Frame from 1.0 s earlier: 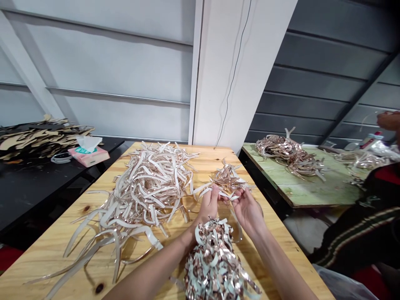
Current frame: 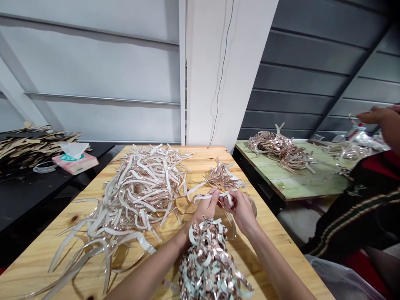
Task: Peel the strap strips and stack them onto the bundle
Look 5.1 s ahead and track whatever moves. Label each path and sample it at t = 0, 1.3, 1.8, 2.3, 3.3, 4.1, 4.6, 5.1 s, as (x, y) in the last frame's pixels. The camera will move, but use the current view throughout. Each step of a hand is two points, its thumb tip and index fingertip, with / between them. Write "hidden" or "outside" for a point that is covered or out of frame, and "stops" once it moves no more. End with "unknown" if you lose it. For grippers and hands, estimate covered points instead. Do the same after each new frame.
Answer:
white and rose-gold strap strip: (214, 196) (218, 197) (217, 192) (218, 191) (218, 186) (220, 178) (223, 189) (223, 191)
left hand: (219, 191)/(222, 201) (218, 194)/(224, 194) (222, 194)/(226, 193) (223, 186)/(222, 197) (222, 193)/(218, 205) (224, 192)/(220, 199) (223, 193)/(219, 202) (221, 191)/(218, 202)
right hand: (228, 190)/(233, 202) (231, 190)/(236, 191) (227, 192)/(232, 192) (229, 192)/(229, 195) (225, 206)/(223, 212) (230, 190)/(227, 193) (230, 189)/(227, 190) (228, 191)/(222, 194)

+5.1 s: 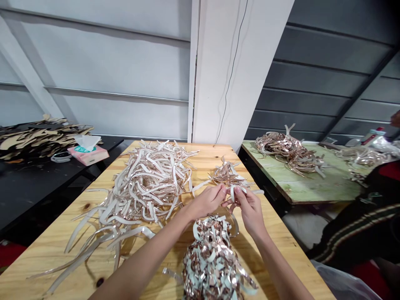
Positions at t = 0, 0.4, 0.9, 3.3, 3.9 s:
white and rose-gold strap strip: (229, 188) (228, 188) (225, 173) hidden hidden
white and rose-gold strap strip: hidden hidden hidden (244, 197) (225, 192)
left hand: (228, 189)/(224, 200) (228, 190)/(227, 201) (211, 173)/(208, 183) (225, 211)/(223, 212) (225, 177)/(220, 185)
right hand: (235, 189)/(228, 191) (234, 187)/(230, 191) (244, 193)/(243, 197) (250, 195)/(253, 198) (228, 189)/(227, 196)

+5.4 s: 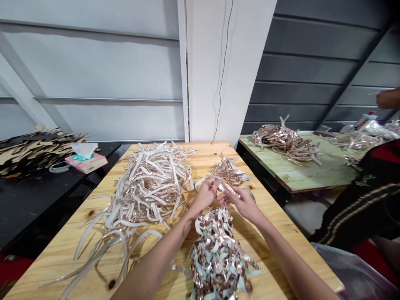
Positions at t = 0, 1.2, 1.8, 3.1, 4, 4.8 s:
white and rose-gold strap strip: (224, 185) (223, 186) (226, 185) (232, 190) (228, 187) (227, 187)
left hand: (221, 180)/(218, 189) (219, 180)/(224, 180) (219, 183)/(229, 180) (233, 186)/(228, 195) (223, 178)/(224, 187) (227, 179)/(227, 191)
right hand: (224, 190)/(219, 195) (223, 192)/(215, 189) (226, 192)/(225, 190) (230, 192)/(229, 196) (240, 187)/(237, 194) (231, 189)/(232, 199)

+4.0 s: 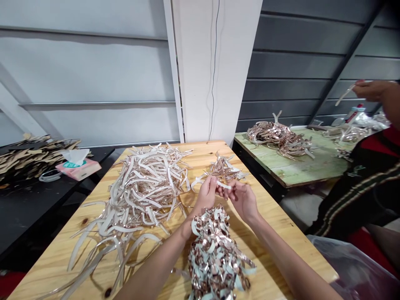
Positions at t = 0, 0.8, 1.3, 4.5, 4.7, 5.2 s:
white and rose-gold strap strip: (223, 186) (222, 186) (223, 186) (214, 186) (216, 186) (221, 187)
right hand: (234, 185)/(231, 193) (226, 188)/(227, 198) (234, 184)/(236, 195) (222, 187)/(227, 198) (223, 188)/(227, 198) (226, 188)/(232, 198)

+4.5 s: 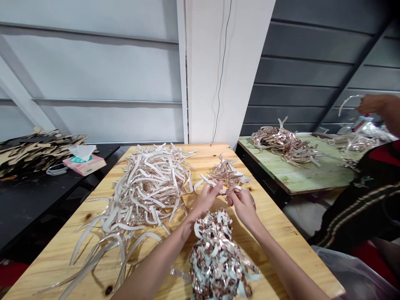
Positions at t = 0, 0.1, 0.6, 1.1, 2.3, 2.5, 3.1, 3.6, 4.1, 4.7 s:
white and rose-gold strap strip: (219, 188) (220, 188) (226, 190) (225, 191) (228, 194) (227, 195) (223, 193) (213, 184) (202, 168) (177, 155)
thin peeled backing strip: hidden hidden hidden hidden hidden hidden (240, 203) (244, 205) (227, 220) hidden
left hand: (224, 183)/(222, 190) (232, 191)/(230, 197) (224, 181)/(223, 195) (220, 176)/(221, 195) unknown
right hand: (227, 190)/(231, 201) (227, 191)/(231, 201) (231, 191)/(236, 202) (235, 193)/(242, 202) (238, 200)/(243, 207) (241, 203)/(247, 208) (244, 216)/(247, 217) (259, 205)/(257, 212) (224, 233)/(205, 214) (252, 271)/(210, 239)

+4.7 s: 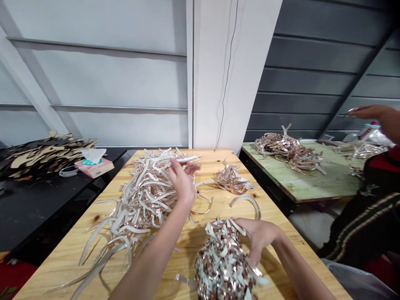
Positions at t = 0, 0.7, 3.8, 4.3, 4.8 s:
white and rose-gold strap strip: (248, 198) (249, 199) (228, 201) (226, 196) (229, 202)
left hand: (173, 158)/(183, 162) (180, 154)/(189, 156) (231, 195)/(229, 201) (231, 194)/(231, 201) (230, 195)/(228, 204)
right hand: (261, 278)/(217, 245) (252, 208)/(263, 215) (231, 198)/(232, 198) (235, 197)/(234, 202) (231, 202)/(232, 205)

